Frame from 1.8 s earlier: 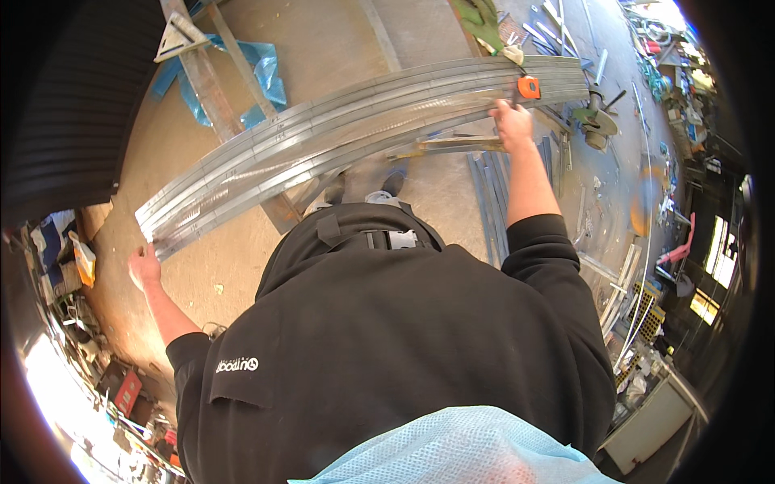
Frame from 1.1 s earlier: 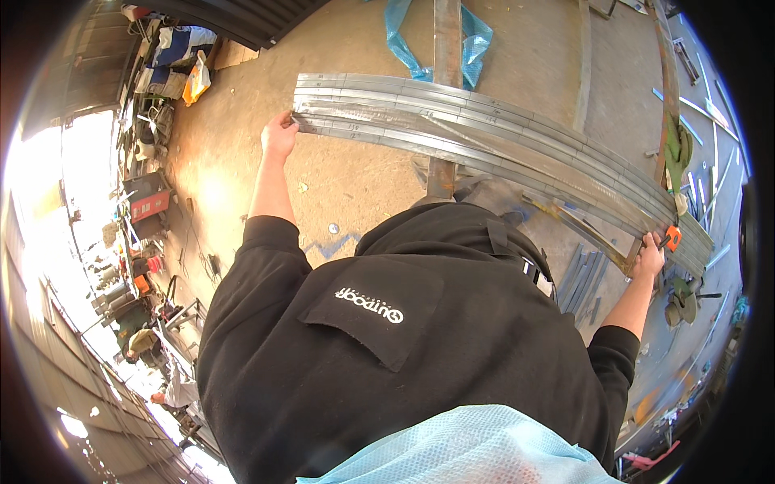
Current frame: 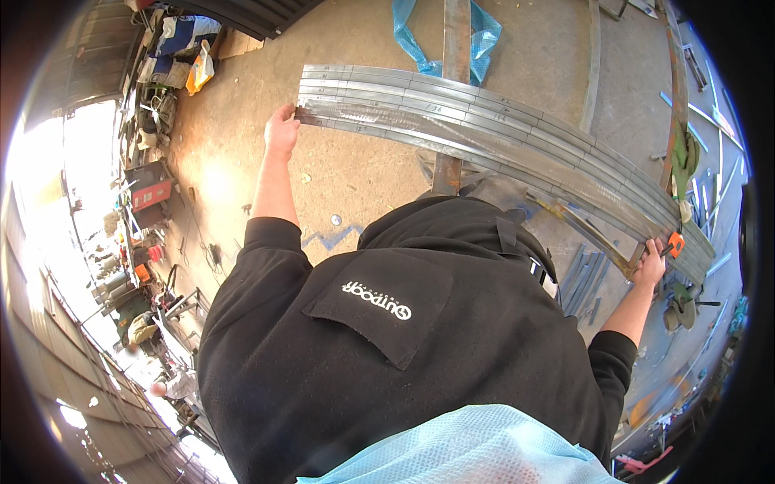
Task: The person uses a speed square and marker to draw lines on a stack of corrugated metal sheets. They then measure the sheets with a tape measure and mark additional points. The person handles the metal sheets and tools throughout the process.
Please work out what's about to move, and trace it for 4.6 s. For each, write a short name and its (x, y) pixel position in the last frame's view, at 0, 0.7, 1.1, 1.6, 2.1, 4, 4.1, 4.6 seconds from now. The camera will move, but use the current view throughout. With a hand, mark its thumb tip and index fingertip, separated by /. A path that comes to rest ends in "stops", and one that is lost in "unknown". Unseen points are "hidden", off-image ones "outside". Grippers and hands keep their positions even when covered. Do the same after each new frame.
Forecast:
orange tape measure: (674, 246) (674, 246) (674, 246) (674, 246) (674, 246) (581, 244) (581, 244) (593, 245)
black marker: (664, 249) (659, 247) (653, 245) (654, 243) (651, 244) (616, 253) stops
left hand: (297, 122)/(292, 105) (281, 115)/(272, 100) (279, 115)/(270, 100) (279, 115)/(267, 99) (279, 115)/(267, 99) (594, 279)/(596, 246) (593, 278)/(596, 245) (592, 278)/(625, 232)
right hand: (650, 239)/(655, 236) (644, 243)/(648, 234) (638, 241)/(646, 228) (639, 241)/(646, 228) (636, 240)/(644, 229) (594, 262)/(593, 253) stops

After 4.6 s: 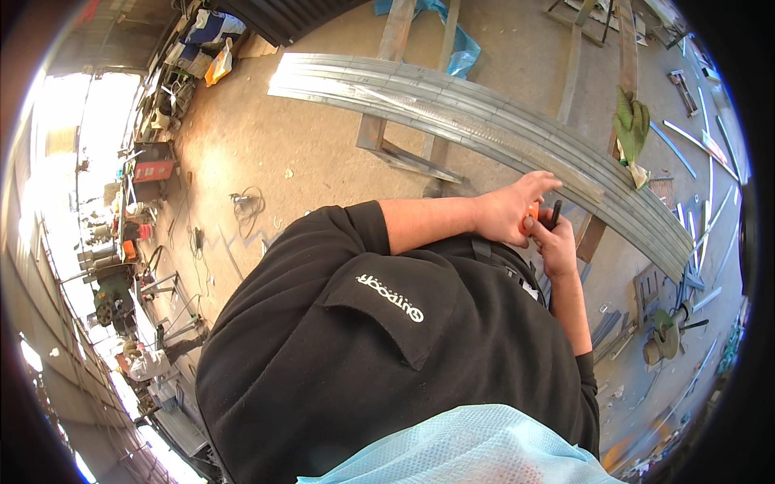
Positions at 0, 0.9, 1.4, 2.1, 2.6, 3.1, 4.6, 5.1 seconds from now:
orange tape measure: (530, 217) (496, 172) (515, 148) (513, 150) (507, 151) (510, 152) stops
black marker: (555, 214) (597, 215) (614, 197) (608, 195) (592, 194) stops
left hand: (522, 239)/(555, 185) (507, 184)/(499, 171) (442, 125)/(434, 117) (434, 123)/(431, 114) unknown
right hand: (525, 220)/(526, 217) (575, 210)/(573, 212) (598, 197)/(603, 205) (593, 197)/(600, 200) (592, 202)/(597, 182) stops

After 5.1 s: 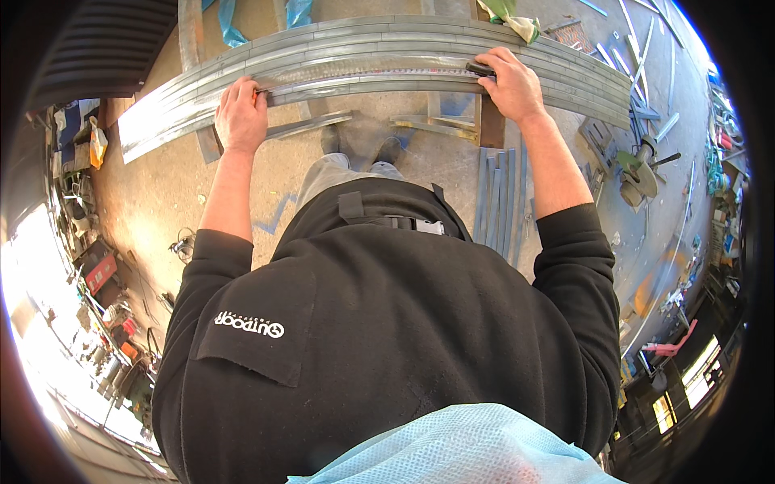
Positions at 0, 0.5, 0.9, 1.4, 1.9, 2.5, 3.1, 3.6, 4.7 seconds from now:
orange tape measure: (366, 73) (366, 73) (365, 75) (370, 75) (389, 75) (380, 72) (368, 74) stops
black marker: (481, 69) (481, 70) (481, 71) (496, 72) (510, 75) (503, 74) (495, 73) (492, 72) (482, 69)
left hand: (263, 94)/(257, 88) (264, 94)/(257, 88) (266, 94)/(258, 89) (275, 93)/(267, 86) (291, 91)/(281, 82) (278, 91)/(276, 87) (264, 93)/(261, 86) (259, 95)/(257, 88) (258, 95)/(256, 89)
right hand: (482, 77)/(478, 59) (481, 77)/(479, 58) (483, 78)/(480, 58) (493, 80)/(491, 59) (510, 84)/(505, 62) (501, 84)/(499, 63) (488, 78)/(490, 70) (483, 77)/(485, 70) (478, 80)/(478, 61)

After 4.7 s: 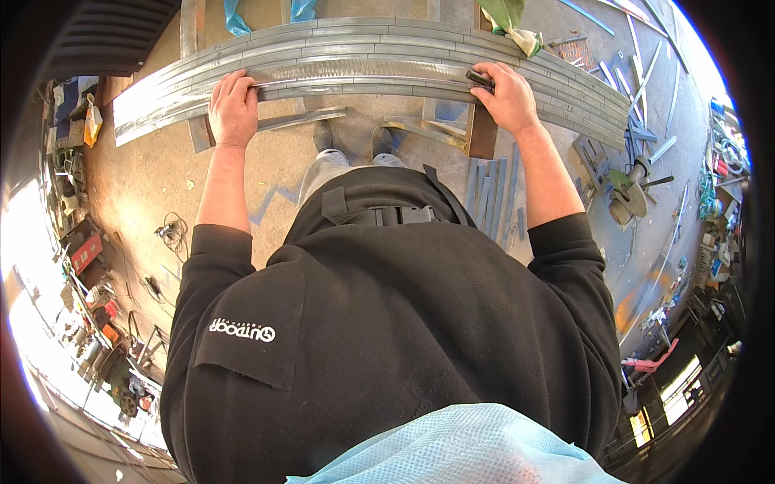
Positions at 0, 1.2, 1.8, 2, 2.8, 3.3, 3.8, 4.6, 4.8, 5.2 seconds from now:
black marker: (480, 79) (481, 83) (481, 81) (481, 81) (481, 83) (483, 85) (483, 89) stops
left hand: (252, 87)/(251, 80) (252, 90)/(252, 84) (252, 91)/(253, 85) (252, 91)/(253, 85) (252, 93)/(252, 86) (250, 95)/(251, 88) (248, 99)/(250, 91) stops

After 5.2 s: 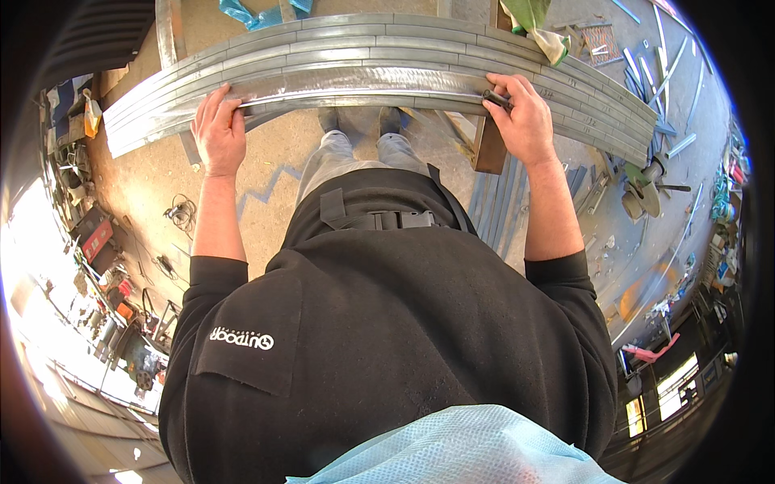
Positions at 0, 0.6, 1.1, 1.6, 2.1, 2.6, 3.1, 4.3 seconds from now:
orange tape measure: (361, 92) (364, 77) (319, 137) (258, 140) (218, 146) (212, 143) (212, 135) (210, 136)
black marker: (496, 100) (579, 114) (309, 101) (246, 113) (234, 120) (228, 114) (230, 107) (231, 101)
left hand: (237, 110)/(239, 102) (239, 114)/(238, 108) (301, 98)/(313, 93) (197, 149)/(203, 137) (133, 151)/(131, 144) (131, 139)/(129, 133) (132, 134)/(129, 129) (132, 132)/(128, 123)
right hand: (489, 103)/(491, 79) (544, 99)/(551, 81) (293, 109)/(287, 94) (247, 117)/(238, 114) (241, 110)/(231, 111) (233, 107)/(226, 107) (236, 101)/(228, 100) (236, 99)/(231, 94)

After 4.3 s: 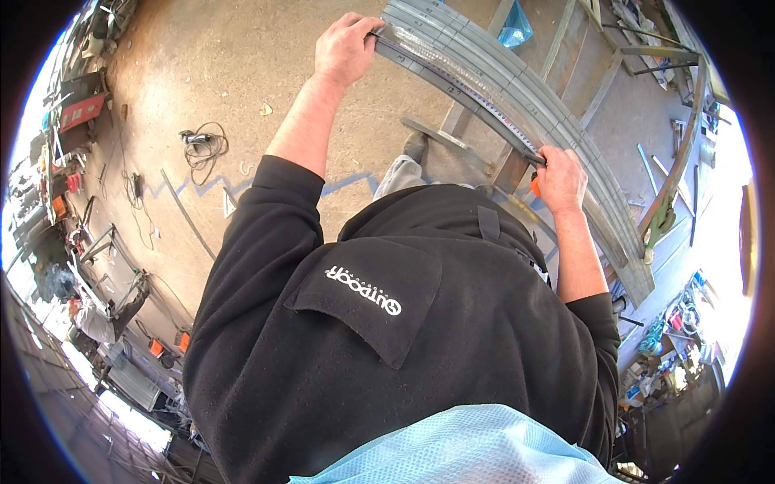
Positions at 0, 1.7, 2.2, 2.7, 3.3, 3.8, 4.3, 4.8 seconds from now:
orange tape measure: (536, 185) (470, 92) (469, 93) (471, 94) (472, 95) (473, 94) (474, 92) (526, 183)

